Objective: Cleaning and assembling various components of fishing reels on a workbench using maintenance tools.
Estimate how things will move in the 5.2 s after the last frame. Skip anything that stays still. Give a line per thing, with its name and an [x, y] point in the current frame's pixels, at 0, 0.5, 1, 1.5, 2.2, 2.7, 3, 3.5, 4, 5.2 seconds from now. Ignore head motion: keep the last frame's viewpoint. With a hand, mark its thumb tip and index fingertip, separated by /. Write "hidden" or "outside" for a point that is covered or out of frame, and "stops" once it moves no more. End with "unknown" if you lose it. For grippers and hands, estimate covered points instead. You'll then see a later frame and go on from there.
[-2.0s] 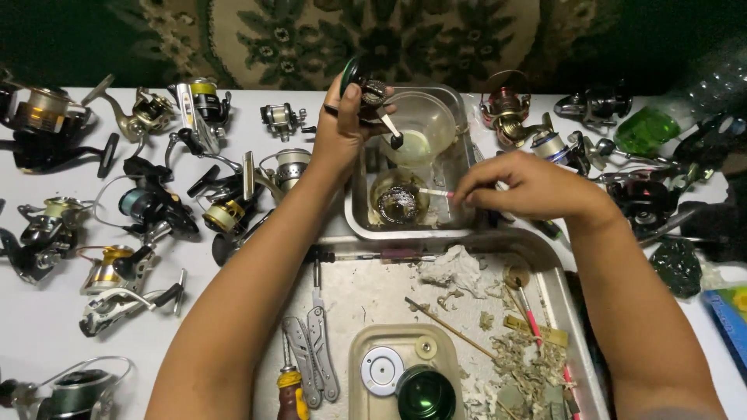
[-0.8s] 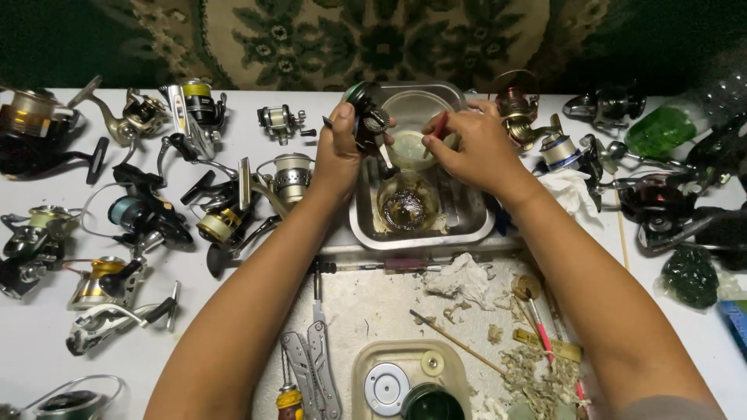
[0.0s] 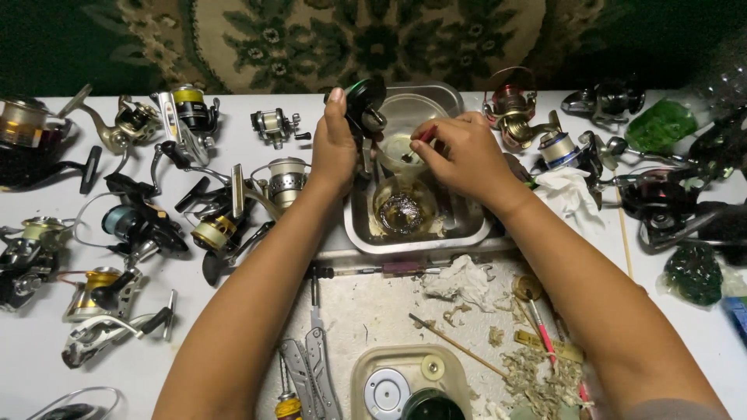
black and dark green fishing reel body with crank: [365, 113] [368, 119] [375, 120] [377, 124] [377, 126] [374, 120] [375, 123] [378, 124] [378, 125] [382, 170]
small red-handled paintbrush: [424, 138] [432, 126] [435, 121] [428, 123] [438, 117] [446, 108] [429, 122] [428, 123] [441, 124] [456, 118]
left hand: [333, 95]/[343, 93] [342, 101]/[366, 119] [355, 105]/[372, 146] [358, 103]/[370, 150] [360, 104]/[345, 142] [352, 108]/[367, 137] [354, 102]/[357, 141] [358, 106]/[356, 144] [357, 107]/[356, 145] [370, 153]/[384, 157]
right hand: [413, 145]/[417, 142] [421, 130]/[421, 125] [421, 119]/[421, 116] [417, 119]/[416, 117] [430, 119]/[430, 121] [436, 112]/[436, 112] [417, 124]/[417, 118] [414, 127]/[415, 123] [426, 123]/[425, 128] [447, 120]/[447, 117]

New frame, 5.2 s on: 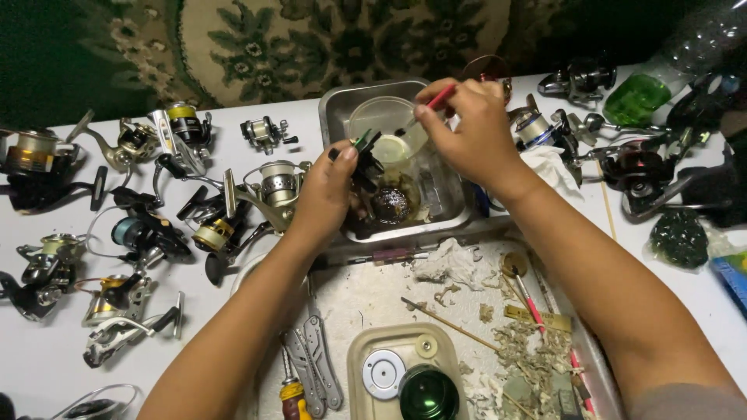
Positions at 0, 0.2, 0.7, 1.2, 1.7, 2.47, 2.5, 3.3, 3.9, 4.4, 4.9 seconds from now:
small red-handled paintbrush: [427, 108] [403, 119] [438, 109] [438, 146] [430, 150] [436, 157] [440, 156] [439, 153] [421, 136] [411, 144] [446, 149]
left hand: [348, 148]/[366, 151] [345, 152]/[360, 148] [346, 150]/[369, 168] [358, 145]/[370, 177] [348, 136]/[381, 160] [345, 148]/[379, 160] [344, 148]/[377, 160] [343, 150]/[381, 159] [339, 134]/[374, 147] [345, 141]/[366, 149] [352, 135]/[361, 136]
right hand: [419, 110]/[419, 109] [398, 128]/[406, 125] [424, 108]/[425, 105] [423, 148]/[423, 146] [419, 154]/[418, 151] [420, 159]/[417, 163] [423, 157]/[419, 160] [426, 154]/[422, 156] [413, 139]/[417, 127] [401, 153]/[410, 152] [436, 148]/[432, 146]

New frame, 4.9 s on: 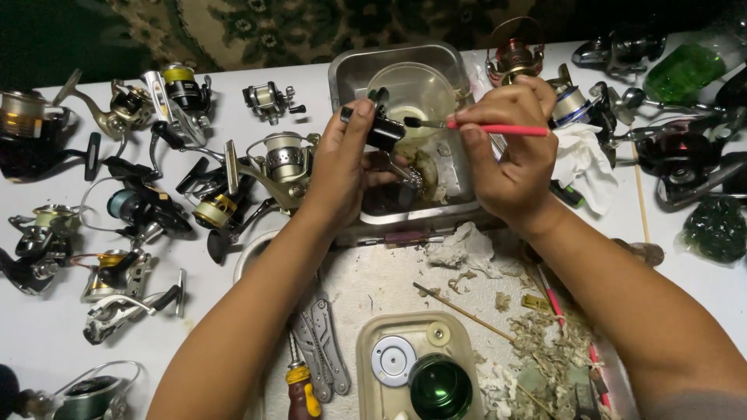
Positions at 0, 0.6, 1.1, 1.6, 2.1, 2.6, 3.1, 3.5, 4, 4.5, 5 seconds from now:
black and dark green fishing reel body with crank: [381, 132] [389, 134] [385, 132] [388, 139] [389, 132] [389, 137] [389, 139] [391, 143] [392, 145] [397, 148] [382, 137]
small red-handled paintbrush: [476, 126] [468, 146] [465, 149] [460, 147] [485, 138] [474, 143] [472, 139] [485, 132] [477, 143] [477, 141] [483, 104]
left hand: [368, 107]/[377, 108] [376, 109]/[386, 110] [369, 107]/[378, 105] [369, 112]/[388, 113] [370, 117]/[381, 109] [365, 128]/[389, 106] [361, 130]/[393, 105] [366, 132]/[394, 101] [361, 119]/[408, 128] [365, 120]/[409, 138] [354, 116]/[393, 114]
right hand: [465, 125]/[460, 122] [449, 145]/[445, 143] [446, 146]/[441, 143] [445, 149]/[443, 150] [472, 136]/[462, 134] [463, 144]/[456, 142] [461, 136]/[451, 139] [475, 130]/[464, 133] [458, 140]/[449, 137] [462, 136]/[453, 138] [476, 105]/[467, 99]

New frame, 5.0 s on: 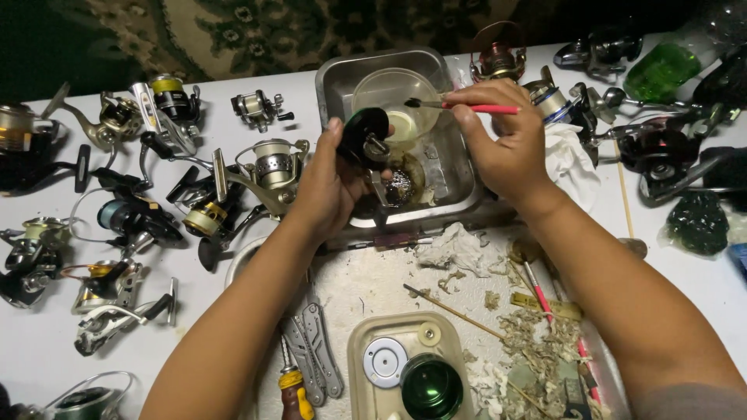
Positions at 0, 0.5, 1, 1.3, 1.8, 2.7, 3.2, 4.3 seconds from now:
black and dark green fishing reel body with crank: [366, 140] [354, 131] [357, 134] [357, 140] [352, 143] [351, 147] [352, 139] [388, 168]
small red-handled paintbrush: [462, 106] [456, 126] [463, 172] [462, 188] stops
short thin wooden pick: [528, 399] [528, 399] [528, 399] [528, 399] [528, 399] [498, 339] [481, 306] [454, 159]
left hand: [338, 121]/[378, 117] [317, 115]/[336, 111] [325, 122]/[354, 110] [323, 125]/[360, 115] [324, 124]/[350, 119] [323, 128]/[346, 129] [314, 125]/[357, 120] [350, 137]/[409, 142]
right hand: [456, 107]/[447, 102] [462, 139]/[447, 130] [473, 182]/[458, 167] [475, 198]/[471, 187] [468, 332]/[487, 322] [529, 382]/[484, 369] [495, 324]/[459, 287] [455, 168]/[443, 149]

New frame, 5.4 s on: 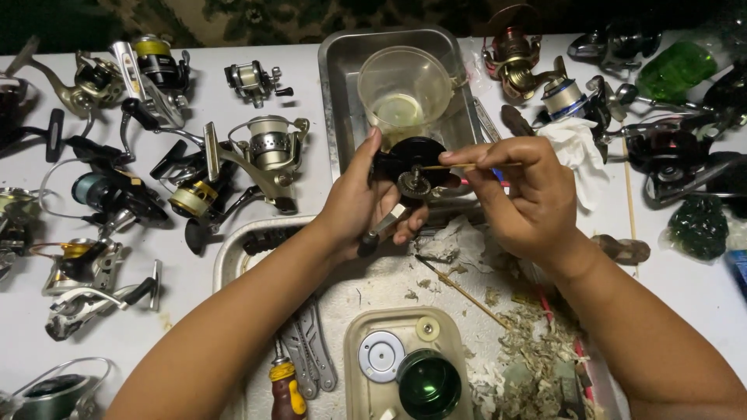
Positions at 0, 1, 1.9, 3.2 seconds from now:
short thin wooden pick: [465, 166] [459, 175] [459, 181] [452, 175]
left hand: [376, 128]/[437, 161] [378, 128]/[436, 176] [378, 133]/[401, 154] [385, 136]/[408, 153]
right hand: [475, 171]/[487, 166] [476, 178]/[483, 178] [473, 189]/[482, 191] [475, 175]/[476, 174]

